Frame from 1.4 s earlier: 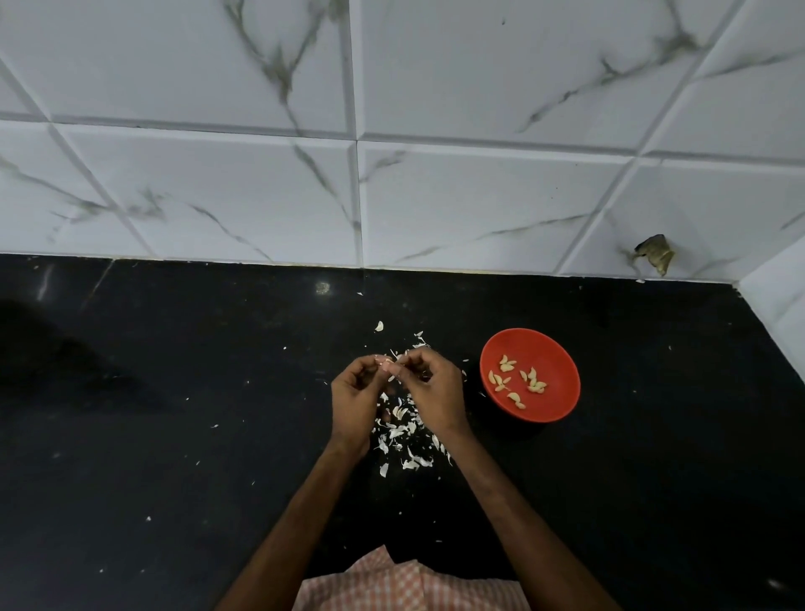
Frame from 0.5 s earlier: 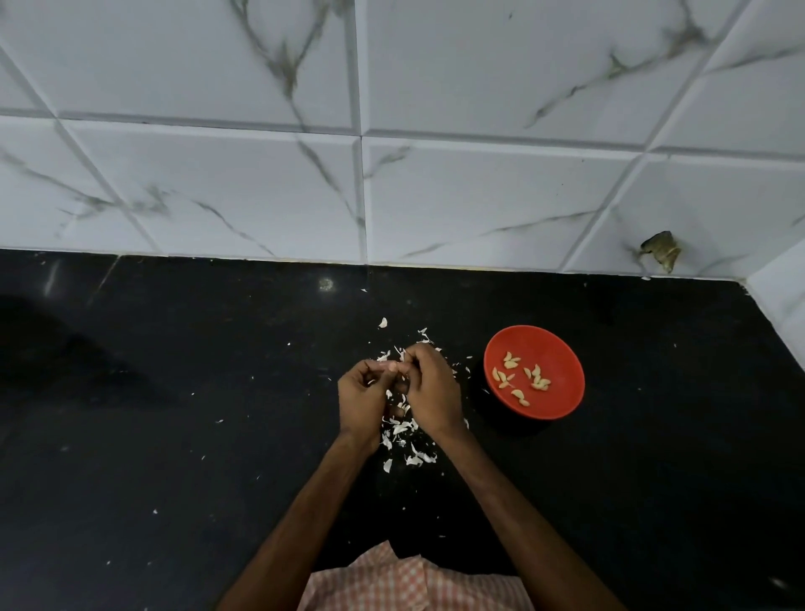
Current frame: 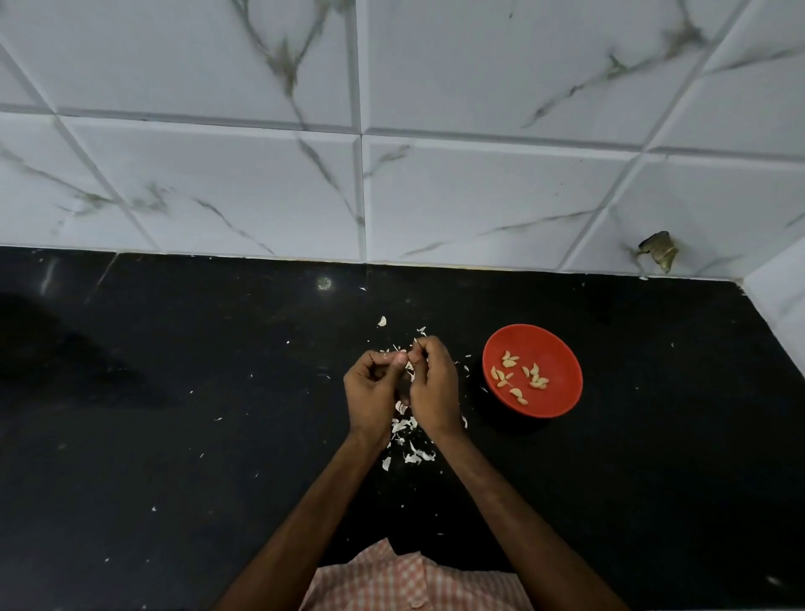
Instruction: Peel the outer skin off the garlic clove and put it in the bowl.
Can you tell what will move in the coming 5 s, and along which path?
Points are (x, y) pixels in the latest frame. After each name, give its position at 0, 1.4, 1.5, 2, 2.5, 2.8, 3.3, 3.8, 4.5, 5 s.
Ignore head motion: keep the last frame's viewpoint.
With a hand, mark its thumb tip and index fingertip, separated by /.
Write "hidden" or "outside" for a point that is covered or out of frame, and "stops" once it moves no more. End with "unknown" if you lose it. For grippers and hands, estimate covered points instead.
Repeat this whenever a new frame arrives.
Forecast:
garlic clove: (405, 355) (401, 354) (401, 354) (400, 355) (402, 349) (401, 346) (397, 346) (398, 345) (388, 345) (401, 348)
left hand: (403, 358)/(401, 363) (397, 359)/(382, 343) (399, 360)/(381, 346) (396, 362)/(384, 353) (396, 354)/(397, 349) (397, 352)/(396, 345) (388, 351)/(392, 342) (395, 352)/(395, 342) (385, 349)/(379, 342) (396, 352)/(395, 348)

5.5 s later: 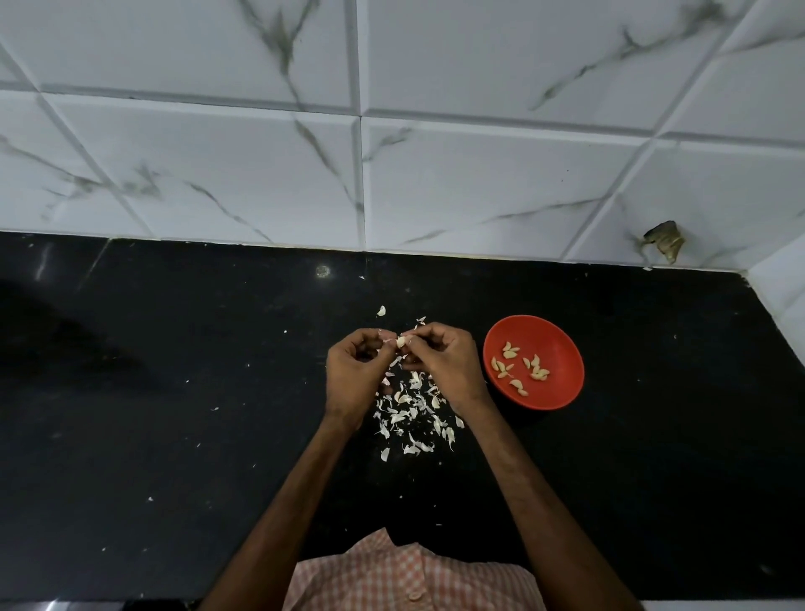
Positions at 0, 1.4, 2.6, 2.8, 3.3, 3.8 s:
left hand: (393, 342)/(394, 337) (394, 342)/(396, 337) (382, 329)/(377, 335) (390, 335)/(382, 336) (388, 332)/(397, 342) (368, 327)/(387, 341)
right hand: (409, 340)/(403, 339) (413, 342)/(406, 339) (417, 332)/(420, 347) (397, 337)/(399, 332) (407, 339)/(402, 331) (417, 338)/(414, 328)

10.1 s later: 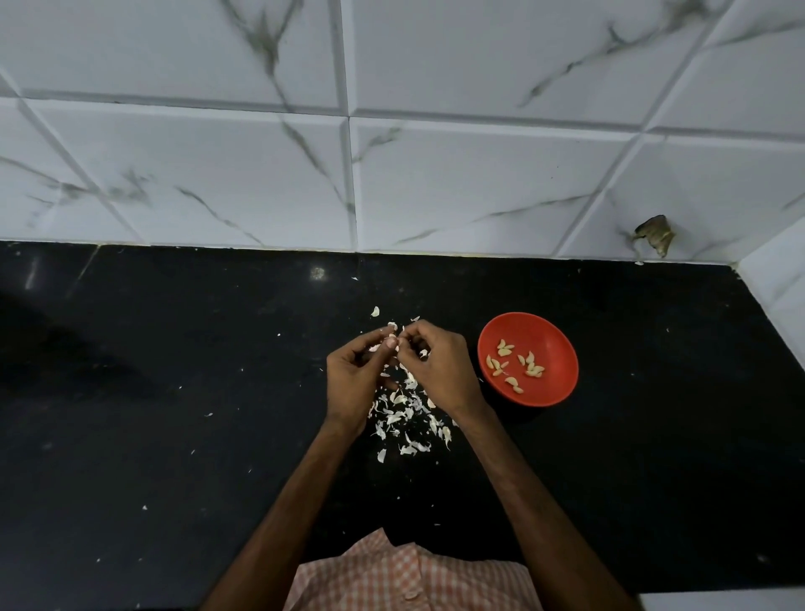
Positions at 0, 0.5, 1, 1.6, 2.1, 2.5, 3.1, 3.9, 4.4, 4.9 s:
right hand: (397, 342)/(398, 343) (404, 337)/(399, 340) (413, 337)/(410, 335) (412, 341)/(421, 347) (400, 337)/(399, 337) (399, 341)/(402, 340) (407, 335)/(403, 332) (398, 343)/(403, 343) (401, 337)/(397, 338) (401, 332)/(396, 331)

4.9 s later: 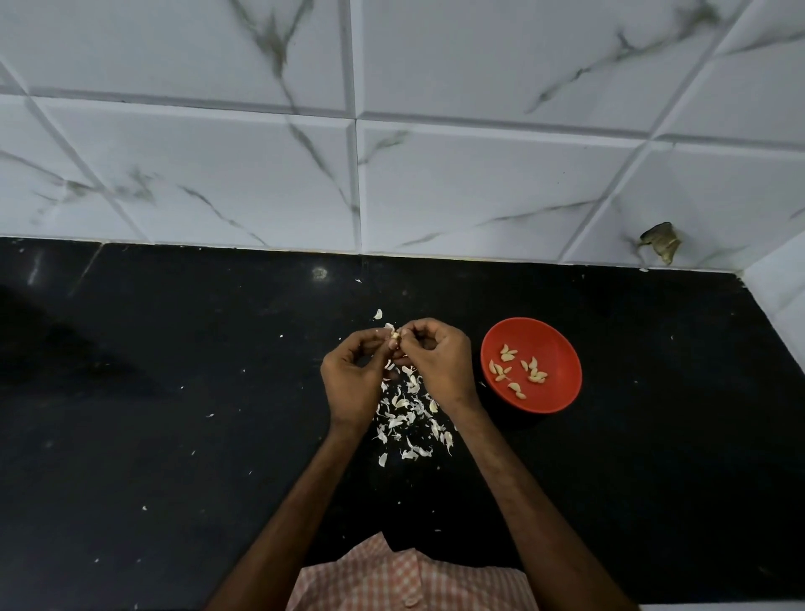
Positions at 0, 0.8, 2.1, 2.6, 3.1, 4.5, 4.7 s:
garlic clove: (395, 335) (393, 336) (374, 338) (385, 344) (503, 345) hidden hidden
left hand: (391, 344)/(389, 335) (389, 345)/(388, 327) (369, 342)/(374, 344) (374, 343)/(389, 353) (435, 337)/(449, 358) (378, 411)/(389, 398) (376, 400)/(379, 385)
right hand: (404, 337)/(400, 335) (401, 336)/(399, 335) (417, 354)/(415, 353) (389, 349)/(385, 337) (503, 355)/(500, 342) (443, 410)/(426, 397) (436, 409)/(432, 393)

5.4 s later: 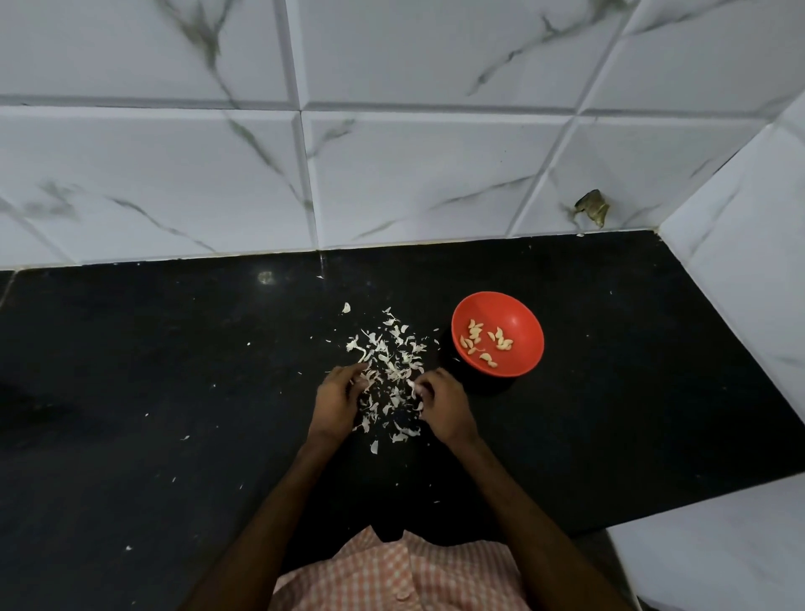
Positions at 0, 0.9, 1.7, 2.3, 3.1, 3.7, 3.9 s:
left hand: (363, 382)/(368, 372) (328, 377)/(328, 373) (343, 384)/(349, 372) (348, 369)/(352, 367) (386, 376)/(386, 374) (387, 365)/(387, 362) (389, 345)/(389, 348)
right hand: (421, 387)/(416, 385) (397, 371)/(386, 361) (412, 395)/(406, 392) (419, 365)/(412, 348) (422, 388)/(411, 385) (400, 367)/(402, 368) (394, 336)/(397, 342)

